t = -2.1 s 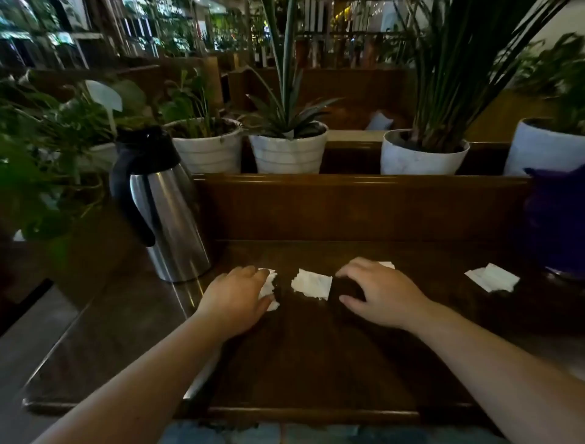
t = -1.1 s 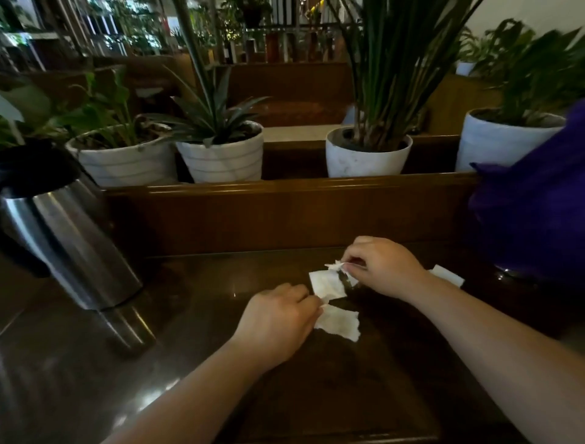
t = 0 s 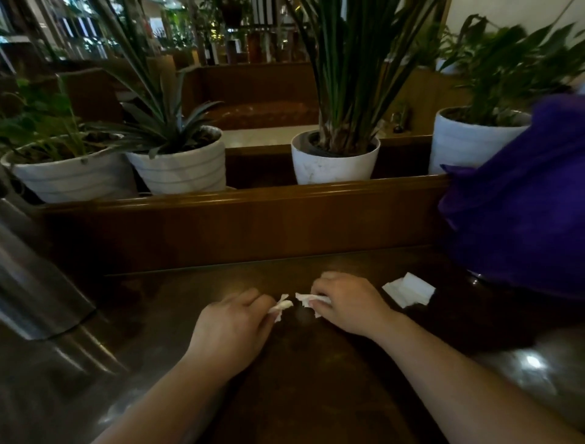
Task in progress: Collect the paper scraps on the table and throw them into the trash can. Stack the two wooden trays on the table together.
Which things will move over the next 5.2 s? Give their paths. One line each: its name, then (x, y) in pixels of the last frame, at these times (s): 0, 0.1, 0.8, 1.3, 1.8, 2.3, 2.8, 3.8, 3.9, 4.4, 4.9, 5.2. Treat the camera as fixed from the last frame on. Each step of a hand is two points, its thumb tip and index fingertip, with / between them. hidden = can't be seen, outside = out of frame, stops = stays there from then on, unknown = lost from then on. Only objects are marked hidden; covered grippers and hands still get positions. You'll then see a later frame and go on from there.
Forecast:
white paper scrap: (281, 306) (298, 299) (374, 281) (410, 315) outside outside outside hidden hidden hidden hidden hidden
white paper scrap: (311, 302) (341, 295) (432, 281) (521, 335) outside outside outside hidden hidden hidden hidden hidden
white paper scrap: (313, 298) (342, 292) hidden hidden hidden hidden hidden hidden hidden hidden hidden hidden
folded white paper scrap: (409, 290) (409, 290) (404, 290) (461, 329) outside outside outside hidden hidden hidden hidden hidden
left hand: (277, 311)/(277, 311) (294, 304)/(294, 304) (375, 279)/(372, 272) (414, 317)/(407, 303) outside outside outside outside outside unknown
right hand: (307, 298)/(308, 294) (336, 292)/(338, 291) (414, 285)/(414, 273) (472, 325)/(479, 328) outside outside outside outside outside unknown

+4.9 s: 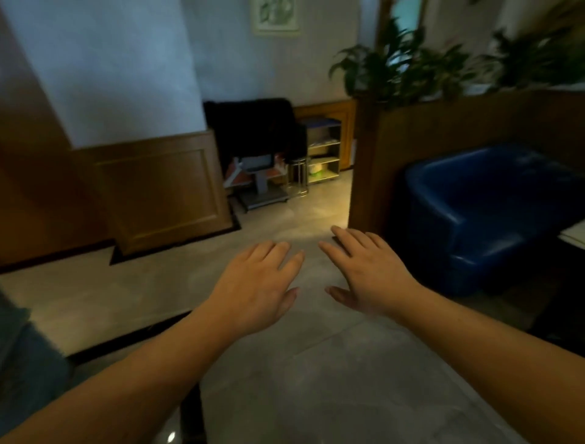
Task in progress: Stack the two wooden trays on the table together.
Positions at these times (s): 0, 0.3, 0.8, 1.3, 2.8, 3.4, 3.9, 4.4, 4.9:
left hand: (294, 297)/(295, 257) (477, 256)/(481, 216) outside outside outside outside outside outside outside
right hand: (323, 286)/(319, 236) (510, 265)/(510, 213) outside outside outside outside outside outside outside

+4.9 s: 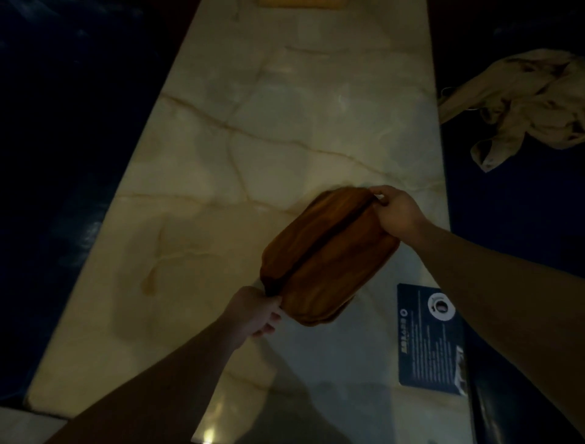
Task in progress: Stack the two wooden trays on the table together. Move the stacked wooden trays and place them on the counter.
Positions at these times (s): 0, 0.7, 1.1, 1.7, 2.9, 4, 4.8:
left hand: (281, 297)/(280, 312) (271, 274)/(260, 285) (272, 276)/(263, 287) (289, 294)/(291, 312) unknown
right hand: (375, 203)/(367, 191) (384, 212)/(386, 220) (384, 207)/(383, 215) (358, 198)/(366, 205) outside unknown

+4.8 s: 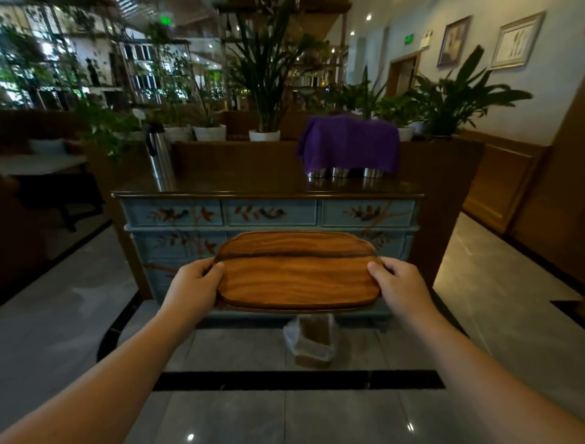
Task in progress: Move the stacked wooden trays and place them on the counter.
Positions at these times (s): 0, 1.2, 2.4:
wooden tray with dark stripe: (297, 270) (261, 173) (252, 175)
left hand: (222, 259)/(235, 269) (231, 173)/(234, 175) (229, 173)/(229, 174)
right hand: (370, 258)/(358, 273) (289, 168)/(286, 174) (273, 171)/(275, 176)

